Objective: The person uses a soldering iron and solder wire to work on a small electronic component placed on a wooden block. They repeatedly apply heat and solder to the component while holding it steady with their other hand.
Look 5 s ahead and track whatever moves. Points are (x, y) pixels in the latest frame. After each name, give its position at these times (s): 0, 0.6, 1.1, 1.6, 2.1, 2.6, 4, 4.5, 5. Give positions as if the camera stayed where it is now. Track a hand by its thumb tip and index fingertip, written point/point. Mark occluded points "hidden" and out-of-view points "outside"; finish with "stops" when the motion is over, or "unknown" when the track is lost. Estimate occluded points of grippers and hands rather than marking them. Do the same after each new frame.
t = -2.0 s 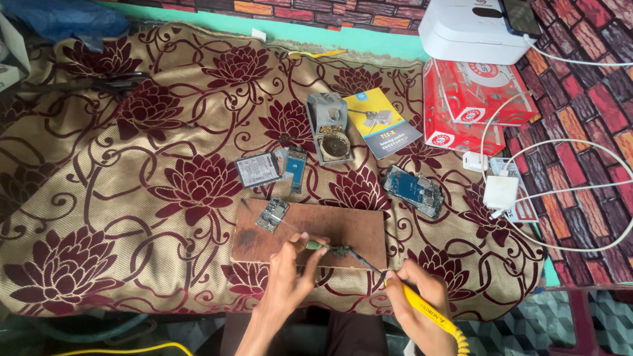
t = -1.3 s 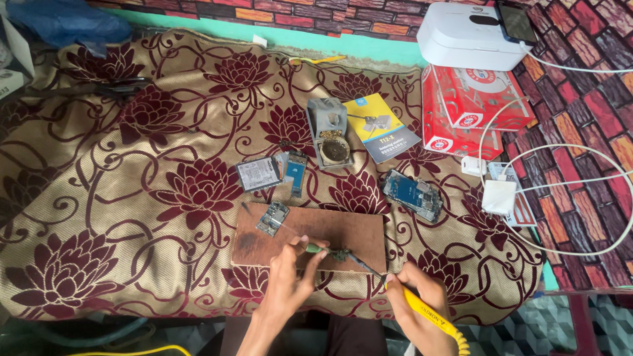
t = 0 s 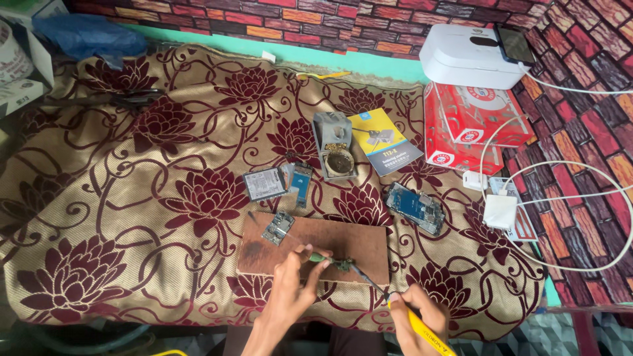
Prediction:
yellow soldering iron: (408, 311) (405, 309) (405, 309) (406, 308) (412, 315) (408, 317) (437, 329) (407, 318) (408, 313)
right hand: (394, 295)/(406, 311) (391, 294)/(404, 307) (390, 300)/(397, 309) (393, 299)/(395, 304) (401, 314)/(405, 313) (396, 312)/(400, 309) (433, 323)/(438, 326) (405, 310)/(409, 326) (405, 305)/(407, 310)

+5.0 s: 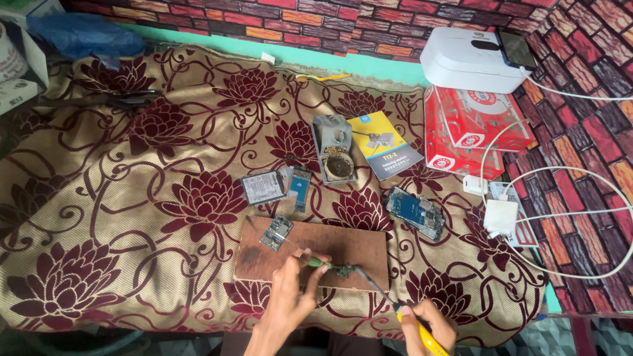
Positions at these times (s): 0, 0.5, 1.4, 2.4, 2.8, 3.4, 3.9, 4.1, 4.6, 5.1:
yellow soldering iron: (408, 318) (408, 320) (407, 311) (406, 311) (403, 314) (406, 316) (405, 316) (409, 312) (391, 260) (389, 273)
green-handled screwdriver: (316, 263) (317, 262) (317, 261) (324, 267) (323, 267) (323, 268) (324, 267) (324, 259) (315, 224) (313, 237)
left hand: (322, 268)/(303, 265) (323, 267)/(305, 265) (322, 265)/(305, 262) (328, 271)/(316, 262) (329, 271)/(316, 262) (328, 272)/(315, 267) (328, 272)/(314, 267) (327, 265)/(319, 256) (320, 226)/(307, 217) (316, 240)/(304, 231)
right hand: (405, 310)/(407, 315) (398, 318)/(403, 313) (399, 305)/(401, 312) (393, 311)/(398, 304) (395, 309)/(397, 313) (405, 313)/(398, 313) (398, 316)/(395, 314) (400, 296)/(410, 312) (383, 248)/(393, 263) (383, 262)/(394, 276)

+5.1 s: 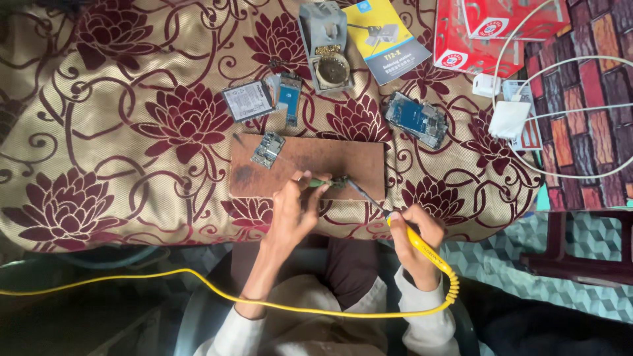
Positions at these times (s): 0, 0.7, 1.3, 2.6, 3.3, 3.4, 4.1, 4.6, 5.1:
yellow soldering iron: (401, 223) (413, 266) (422, 279) (421, 261) (422, 267) (421, 264) (419, 258) stops
green-handled screwdriver: (316, 183) (309, 214) (315, 225) (317, 218) (315, 218) (315, 217) (319, 212) stops
left hand: (320, 185)/(307, 177) (317, 216)/(297, 210) (324, 225)/(297, 227) (325, 218)/(304, 220) (321, 217)/(299, 219) (324, 217)/(301, 218) (326, 212)/(306, 216) (331, 213)/(314, 215) (330, 214)/(311, 206)
right hand: (395, 211)/(406, 227) (411, 256)/(418, 273) (417, 267)/(420, 276) (418, 249)/(423, 260) (419, 255)/(423, 267) (418, 252)/(423, 266) (414, 246)/(420, 262) stops

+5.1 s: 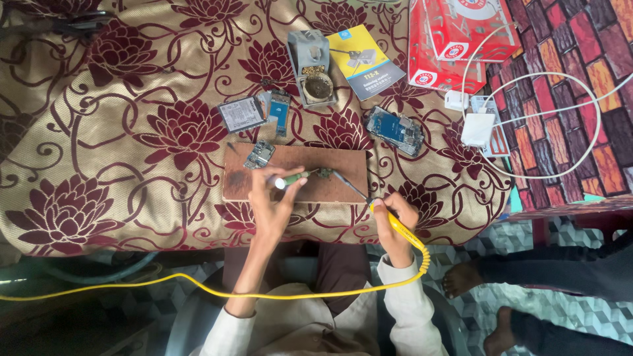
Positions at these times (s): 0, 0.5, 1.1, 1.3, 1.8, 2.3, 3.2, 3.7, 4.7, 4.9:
yellow soldering iron: (383, 212) (384, 212) (383, 212) (382, 212) (382, 211) (383, 212) (384, 211) (391, 206) (393, 197) (392, 194)
left hand: (300, 178)/(282, 171) (302, 177)/(296, 169) (288, 179)/(279, 179) (283, 188)/(275, 189) (292, 195)/(295, 187) (296, 193)/(299, 181) (301, 184)/(299, 179) stops
right hand: (378, 201)/(385, 214) (378, 201)/(385, 214) (378, 201)/(384, 214) (378, 201)/(385, 213) (378, 200)/(385, 214) (378, 201)/(385, 215) (379, 202)/(385, 214) (386, 198)/(389, 208) (387, 189)/(393, 201) (385, 184)/(392, 195)

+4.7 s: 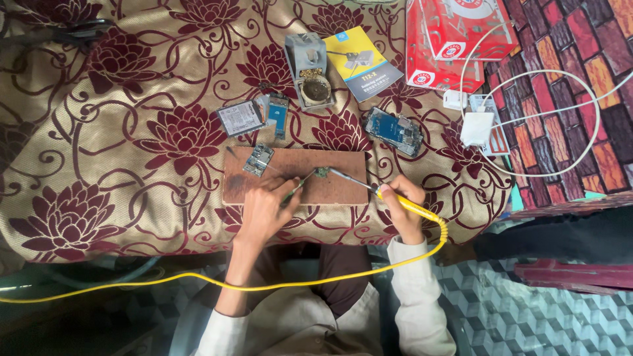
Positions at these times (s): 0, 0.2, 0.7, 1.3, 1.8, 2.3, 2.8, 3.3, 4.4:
green-handled screwdriver: (294, 191) (293, 189) (293, 189) (293, 190) (292, 190) (301, 184) (303, 179) (304, 173) (305, 185)
left hand: (298, 192)/(296, 182) (299, 189)/(295, 182) (299, 188)/(295, 182) (299, 188)/(296, 182) (299, 188)/(295, 182) (300, 190)/(302, 177) (310, 184)/(310, 170) (312, 177)/(311, 166) (309, 191)/(311, 177)

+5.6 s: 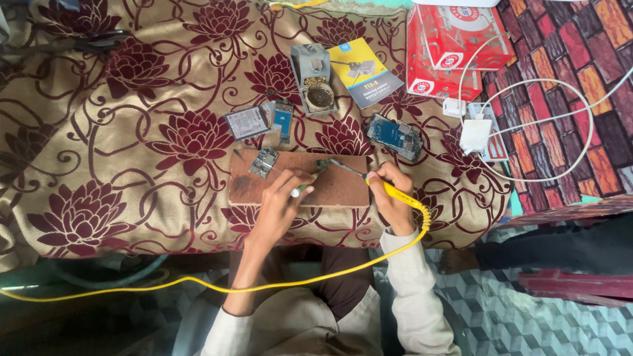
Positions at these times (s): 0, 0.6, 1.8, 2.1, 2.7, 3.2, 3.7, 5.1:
yellow soldering iron: (379, 184) (379, 188) (386, 187) (384, 187) (387, 194) (380, 189) (375, 180) (378, 177)
left hand: (309, 191)/(311, 179) (310, 184)/(310, 173) (311, 187)/(311, 177) (309, 187)/(304, 177) (308, 184)/(301, 179) stops
right hand: (371, 174)/(379, 185) (371, 178)/(381, 190) (379, 181)/(387, 190) (377, 180)/(386, 190) (381, 187)/(387, 196) (372, 181)/(383, 192) (366, 172)/(379, 184) (370, 170)/(381, 181)

